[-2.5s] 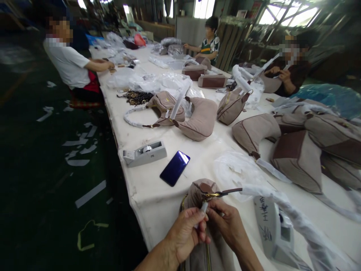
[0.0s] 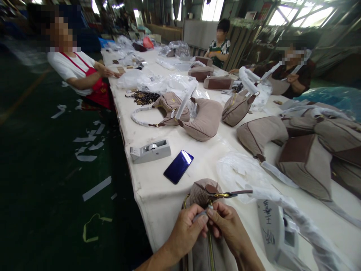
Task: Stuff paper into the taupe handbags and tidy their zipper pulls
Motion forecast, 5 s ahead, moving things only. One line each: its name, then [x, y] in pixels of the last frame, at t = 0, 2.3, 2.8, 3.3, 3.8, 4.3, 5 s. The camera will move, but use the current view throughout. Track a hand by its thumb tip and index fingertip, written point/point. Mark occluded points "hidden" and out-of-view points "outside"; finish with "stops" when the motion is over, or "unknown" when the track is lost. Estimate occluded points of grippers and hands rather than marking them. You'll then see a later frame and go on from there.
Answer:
taupe handbag with gold zippers: [209, 232] [197, 223] [203, 224] [210, 225] [213, 230] stops
small white tissue paper piece: hidden hidden hidden hidden [188, 219] [187, 214] [186, 208]
left hand: [208, 214]/[207, 223] [170, 213]/[176, 207] unknown
right hand: [207, 208]/[211, 220] [302, 229]/[296, 225] unknown

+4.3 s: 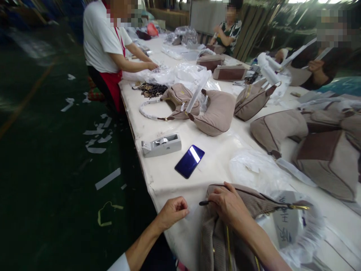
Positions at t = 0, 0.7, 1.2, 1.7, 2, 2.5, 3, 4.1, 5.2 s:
taupe handbag with gold zippers: [231, 230] [232, 229] [229, 227] [227, 226] [227, 225] [227, 225] [229, 224] [238, 226] [236, 240]
small white tissue paper piece: [205, 210] [203, 204] [201, 194] [201, 193] [201, 194] [201, 194] [201, 194] [205, 199] [205, 213]
left hand: [189, 212]/[186, 211] [203, 202]/[200, 203] [207, 194]/[205, 196] [208, 194]/[207, 193] [206, 197]/[205, 192] [206, 195]/[206, 196] [206, 196]/[206, 194] [202, 191]/[209, 196] [210, 212]/[206, 217]
right hand: [213, 199]/[211, 208] [217, 199]/[206, 183] [217, 195]/[207, 183] [211, 193]/[206, 190] [211, 190]/[211, 198] [213, 195]/[211, 200] [212, 193]/[211, 200] [215, 208]/[215, 209] outside

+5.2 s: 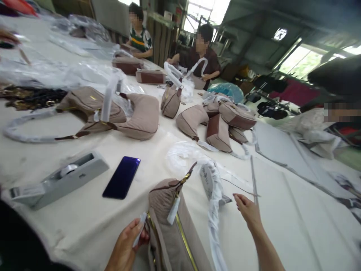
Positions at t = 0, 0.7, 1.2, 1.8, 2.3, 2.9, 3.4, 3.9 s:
taupe handbag with gold zippers: [172, 230] [174, 229] [175, 228] [175, 216] [172, 211] [175, 210] [175, 209] [176, 213]
small white tissue paper piece: [139, 229] [142, 228] [143, 228] [155, 214] [156, 213] [163, 210] [161, 216] [159, 221]

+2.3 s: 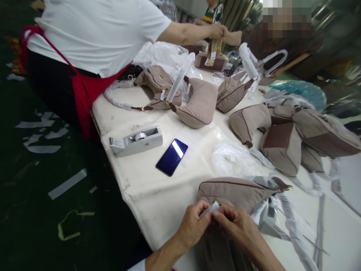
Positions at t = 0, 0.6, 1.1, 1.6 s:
taupe handbag with gold zippers: [231, 218] [234, 219] [236, 218] [236, 224]
small white tissue paper piece: [210, 209] [218, 210] [217, 216] [215, 220]
left hand: [214, 212]/[213, 216] [219, 210]/[216, 215] [221, 213]/[217, 221] [217, 217]/[219, 224]
right hand: [214, 211]/[216, 225] [221, 214]/[219, 223] [220, 212]/[221, 227] [218, 205]/[217, 212]

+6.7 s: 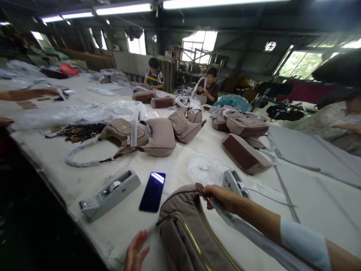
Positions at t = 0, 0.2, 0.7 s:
taupe handbag with gold zippers: [189, 233] [187, 230] [189, 216]
right hand: [203, 194]/[204, 201] [199, 193]/[199, 201] [203, 176]/[203, 174]

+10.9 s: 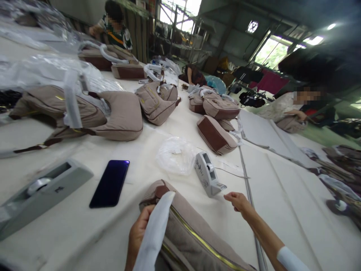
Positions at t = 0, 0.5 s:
right hand: [223, 196]/[229, 201] [188, 211]/[192, 215]

